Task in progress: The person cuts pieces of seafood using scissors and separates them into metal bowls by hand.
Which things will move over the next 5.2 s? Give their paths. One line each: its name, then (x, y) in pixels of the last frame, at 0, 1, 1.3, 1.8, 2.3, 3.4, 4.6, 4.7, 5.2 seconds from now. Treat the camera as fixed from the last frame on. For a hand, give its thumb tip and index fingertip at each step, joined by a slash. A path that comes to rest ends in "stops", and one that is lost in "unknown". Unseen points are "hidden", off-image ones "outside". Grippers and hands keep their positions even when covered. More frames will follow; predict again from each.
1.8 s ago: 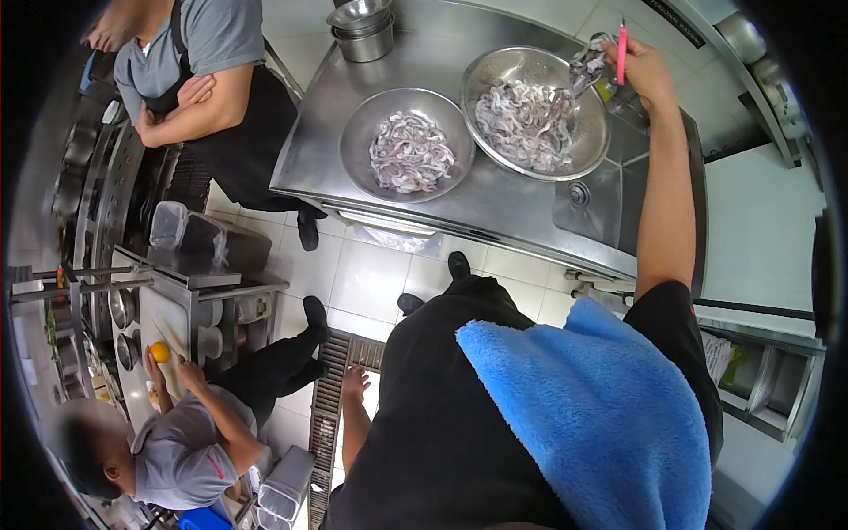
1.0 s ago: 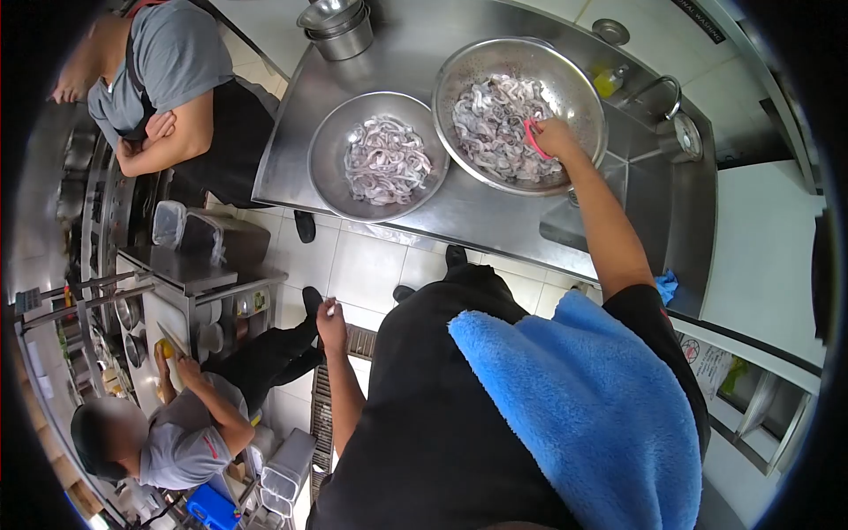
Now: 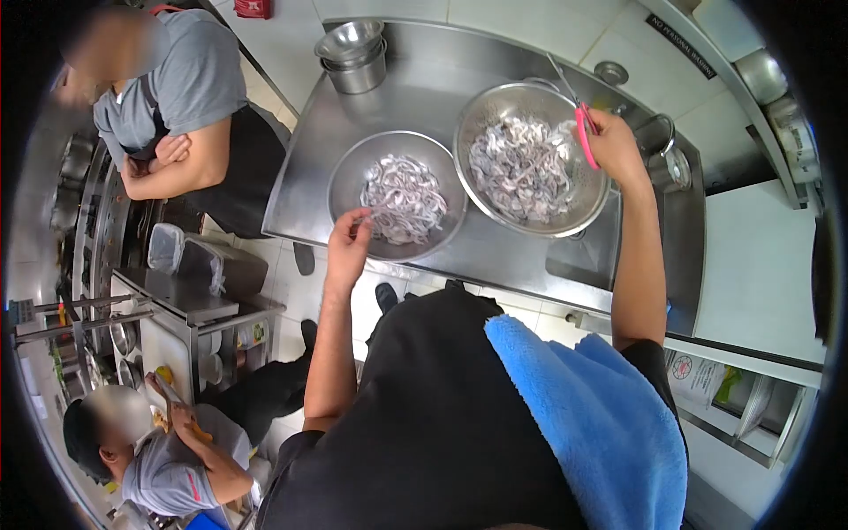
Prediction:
pink-handled scissors: (580, 117) (564, 149) (578, 152) (549, 172) (560, 165) (507, 211) (499, 205) stops
thin strip of raw squid: (380, 215) (504, 145) (444, 161) hidden hidden hidden hidden hidden hidden
left hand: (369, 223)/(369, 213) (507, 150)/(508, 141) (438, 168)/(436, 156) (412, 37)/outside unknown
right hand: (576, 127)/(584, 129) (558, 151)/(561, 147) (565, 152)/(567, 147) (538, 174)/(544, 174) (550, 170)/(556, 170) (506, 211)/(515, 209) (497, 204)/(509, 205) stops

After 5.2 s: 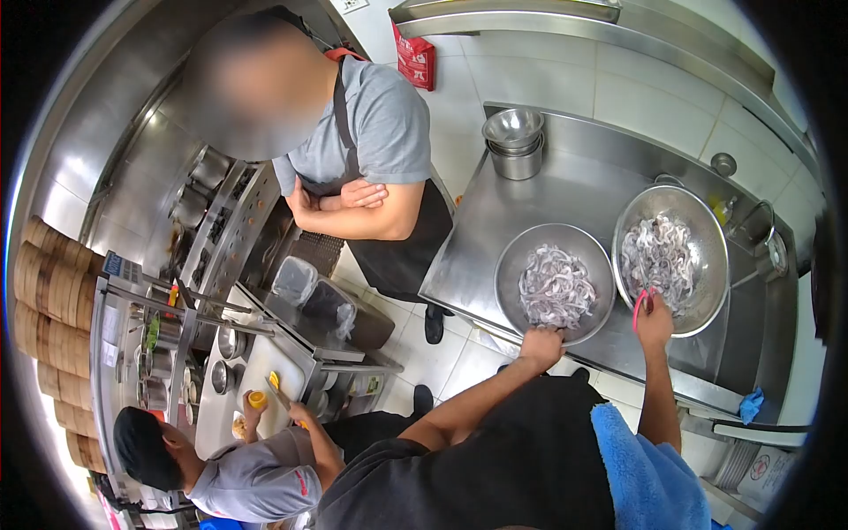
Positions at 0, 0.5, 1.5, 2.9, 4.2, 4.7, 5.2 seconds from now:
left hand: (563, 350)/(558, 339) (563, 351)/(555, 341) (563, 351)/(557, 339) (555, 344)/(551, 342) (547, 345)/(542, 334) (542, 340)/(541, 337) (549, 344)/(543, 336)

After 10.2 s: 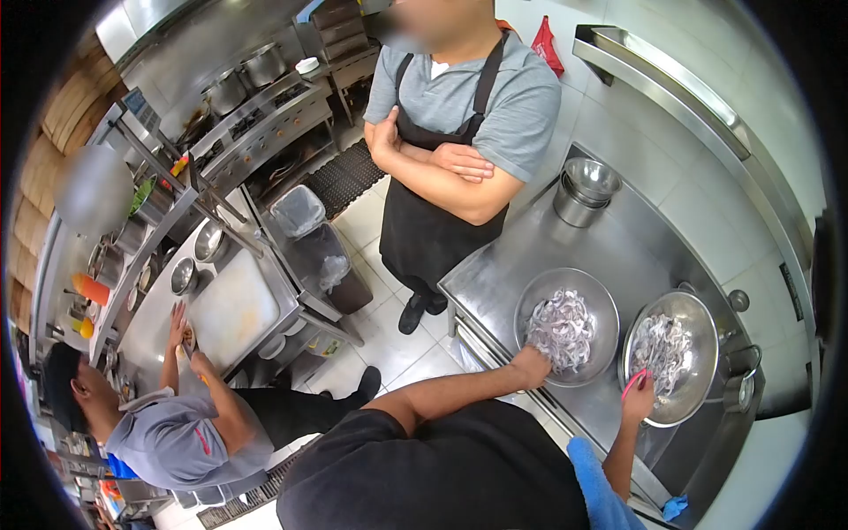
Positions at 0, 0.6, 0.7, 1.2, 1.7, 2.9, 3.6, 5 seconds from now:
pink-handled scissors: (637, 379) (637, 377) (641, 376) (774, 310) (782, 222) (787, 207) (778, 213) (785, 214)
left hand: (540, 386)/(539, 371) (543, 386)/(541, 370) (542, 385)/(544, 368) (529, 381)/(534, 356) (444, 503)/(428, 493) (419, 508)/(410, 506) (412, 516)/(405, 516) (398, 447)/(375, 434)
right hand: (639, 375)/(644, 378) (638, 376)/(642, 379) (644, 373)/(646, 375) (780, 292)/(784, 279) (787, 209)/(792, 197) (785, 206)/(792, 202) (781, 215)/(788, 210) (782, 212)/(790, 209)

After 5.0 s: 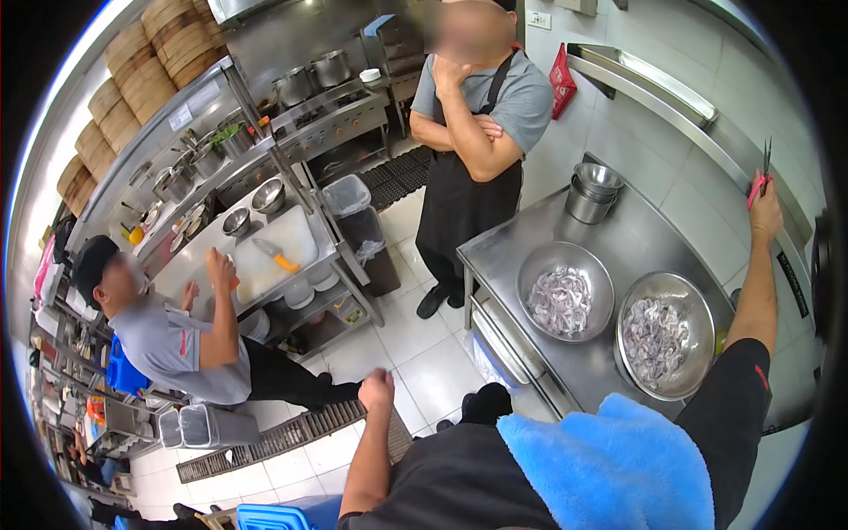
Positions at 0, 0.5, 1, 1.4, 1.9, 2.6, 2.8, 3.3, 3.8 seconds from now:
left hand: (395, 382)/(377, 366) (407, 429)/(395, 421) (395, 458)/(395, 464) (402, 442)/(400, 446) stops

